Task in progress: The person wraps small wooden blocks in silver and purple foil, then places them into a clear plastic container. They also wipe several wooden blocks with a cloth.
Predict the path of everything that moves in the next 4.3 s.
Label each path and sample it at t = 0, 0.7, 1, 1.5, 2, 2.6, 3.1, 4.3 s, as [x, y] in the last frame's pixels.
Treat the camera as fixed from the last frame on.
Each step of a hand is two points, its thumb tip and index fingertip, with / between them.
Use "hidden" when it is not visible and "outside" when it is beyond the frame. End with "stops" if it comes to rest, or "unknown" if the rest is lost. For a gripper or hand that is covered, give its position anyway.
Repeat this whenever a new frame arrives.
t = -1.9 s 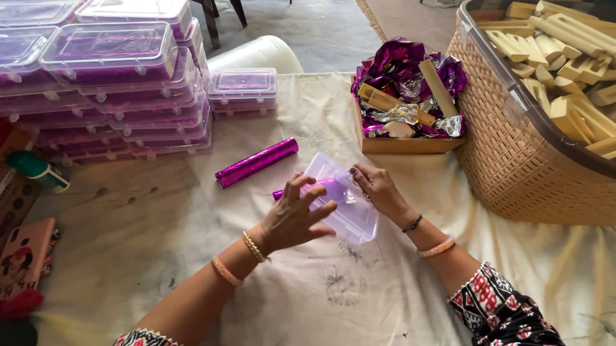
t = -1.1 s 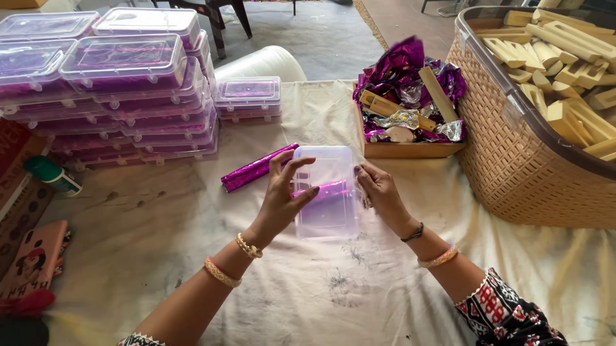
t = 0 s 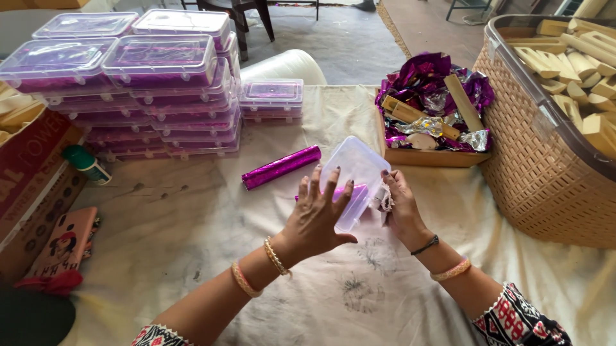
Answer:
clear plastic hinged container: [352, 183] [348, 177] [357, 176] [323, 160] [345, 186] [344, 203] [366, 230] [383, 229]
beige cloth strip: [382, 202] [385, 198] [379, 205] [379, 190] [381, 167] [351, 215] [363, 237] [434, 191]
left hand: [356, 243]/[349, 180] [352, 220]/[346, 182] [338, 193]/[338, 165] [288, 168]/[300, 163] [307, 177]/[318, 178] [313, 180]/[322, 188] [329, 194]/[343, 204] [352, 214]/[348, 196]
right hand: [387, 171]/[384, 177] [392, 170]/[384, 175] [380, 177]/[378, 176] [374, 184]/[378, 179] [380, 176]/[393, 162] [358, 230]/[356, 223] [360, 205]/[352, 194] [449, 161]/[463, 141]

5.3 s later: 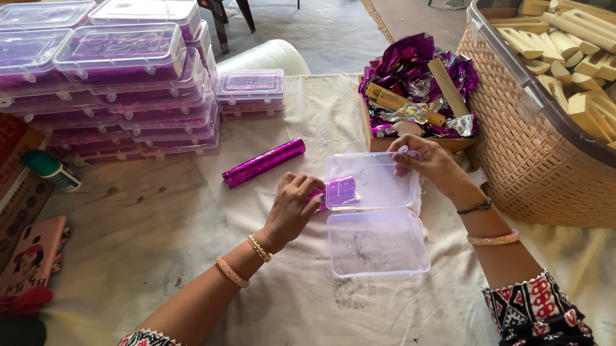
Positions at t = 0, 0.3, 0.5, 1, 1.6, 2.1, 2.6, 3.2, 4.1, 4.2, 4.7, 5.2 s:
clear plastic hinged container: [373, 213] [372, 212] [372, 215] [371, 214] [371, 214] [370, 215] [369, 218] [364, 225] [370, 218] [371, 218] [371, 209] [371, 194]
purple foil-wrapped block: [321, 194] [321, 192] [320, 193] [320, 192] [320, 192] [320, 191] [319, 192] [319, 192] [297, 172] [296, 169] [305, 152] [357, 194]
left hand: [323, 196]/[321, 191] [323, 204]/[322, 188] [324, 203]/[322, 188] [320, 203]/[318, 186] [316, 202]/[315, 181] [309, 200]/[314, 180] [308, 196]/[313, 180] [311, 201]/[311, 180] [280, 185]/[291, 163] [278, 182]/[288, 158] [293, 165]/[292, 141] [342, 205]/[345, 180]
right hand: [396, 157]/[391, 155] [394, 158]/[389, 156] [392, 157]/[386, 157] [391, 157]/[386, 157] [390, 158]/[385, 157] [388, 158]/[384, 158] [384, 159]/[380, 160] [376, 164]/[373, 168] [385, 160]/[382, 162] [385, 160]/[383, 162] [386, 155]/[383, 153] [402, 143]/[406, 133]

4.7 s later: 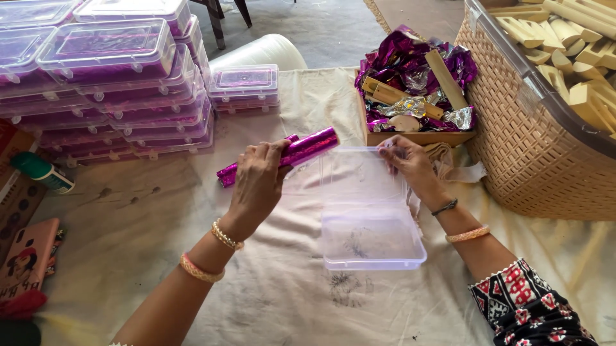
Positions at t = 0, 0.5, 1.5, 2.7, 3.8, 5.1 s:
clear plastic hinged container: [369, 207] [370, 192] [370, 193] [379, 176] stops
purple foil-wrapped block: [299, 151] [352, 193] [347, 148] [357, 160] [366, 183] [363, 190]
left hand: [288, 165]/[286, 140] [338, 205]/[340, 179] [335, 157]/[339, 135] [349, 169]/[352, 149] [363, 192]/[368, 177] [282, 158]/[274, 139]
right hand: [382, 152]/[380, 150] [398, 139]/[402, 129] [403, 140]/[399, 119] [369, 167]/[374, 161] [373, 195]/[374, 172] [369, 206]/[371, 182]

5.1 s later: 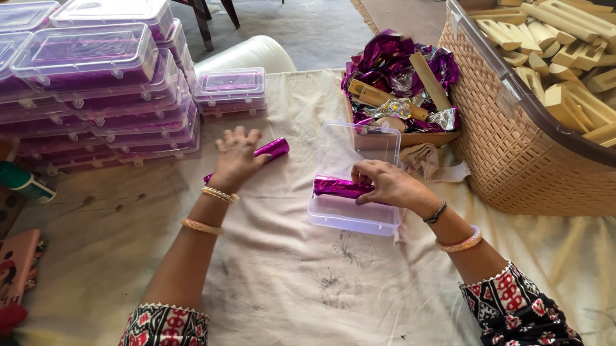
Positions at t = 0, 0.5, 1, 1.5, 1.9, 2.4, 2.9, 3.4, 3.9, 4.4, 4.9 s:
purple foil-wrapped block: [350, 189] [348, 188] [348, 188] [344, 186] [343, 186] [340, 186] stops
long purple foil-wrapped block: [247, 161] [246, 163] [250, 164] [270, 170] [271, 170] [271, 171] [271, 171] [271, 172] [272, 166] [283, 161] [266, 167]
left hand: [270, 158]/[261, 139] [262, 164]/[256, 151] [264, 166]/[259, 153] [284, 173]/[279, 159] [286, 173]/[281, 158] [287, 172]/[284, 158] [288, 173]/[284, 157] [288, 172]/[284, 156] [286, 166]/[281, 156] [293, 159]/[289, 142] [284, 167]/[277, 155]
right hand: [357, 205]/[358, 181] [355, 203]/[357, 180] [352, 203]/[355, 179] [349, 201]/[353, 178] [348, 201]/[352, 178] [347, 200]/[351, 179] [342, 201]/[346, 178] stops

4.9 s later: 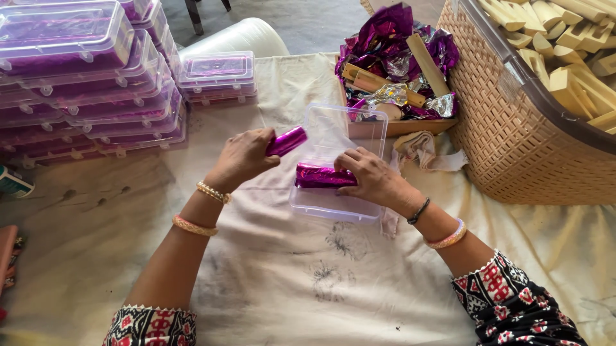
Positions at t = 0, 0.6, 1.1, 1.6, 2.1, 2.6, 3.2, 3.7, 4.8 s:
long purple foil-wrapped block: [260, 157] [244, 167] [244, 167] [244, 167] [248, 162] [279, 171] [328, 186] [336, 188] [350, 188]
left hand: [278, 157]/[271, 144] [312, 176]/[312, 161] [319, 175]/[319, 164] [315, 176]/[314, 166] [264, 170]/[252, 149] [296, 173]/[296, 162] [337, 204]/[336, 183] [344, 203]/[350, 179] [359, 205]/[367, 180]
right hand: [338, 195]/[340, 170] [339, 191]/[336, 183] [341, 182]/[343, 176] [343, 184]/[341, 170] [344, 179]/[342, 172] [347, 160]/[348, 145] [360, 154]/[359, 150] [384, 176]/[386, 169] [387, 181]/[384, 168]

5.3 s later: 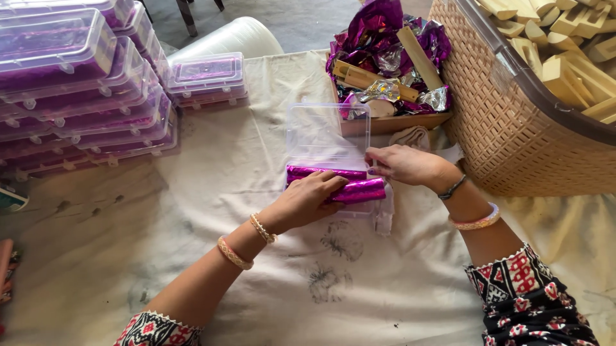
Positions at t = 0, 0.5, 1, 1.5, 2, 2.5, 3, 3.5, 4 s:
long purple foil-wrapped block: [335, 194] [334, 194] [326, 194] [312, 166] [301, 181] [310, 191] stops
left hand: [338, 208]/[346, 184] [339, 207]/[344, 184] [332, 206]/[337, 184] [326, 181]/[330, 152] [311, 192]/[319, 171] [316, 199]/[326, 184] [320, 204]/[328, 186] stops
right hand: [373, 171]/[374, 163] [369, 172]/[375, 164] [361, 167]/[367, 159] [357, 175]/[359, 160] [358, 175]/[358, 163] [357, 174]/[359, 164] [355, 170]/[358, 162] stops

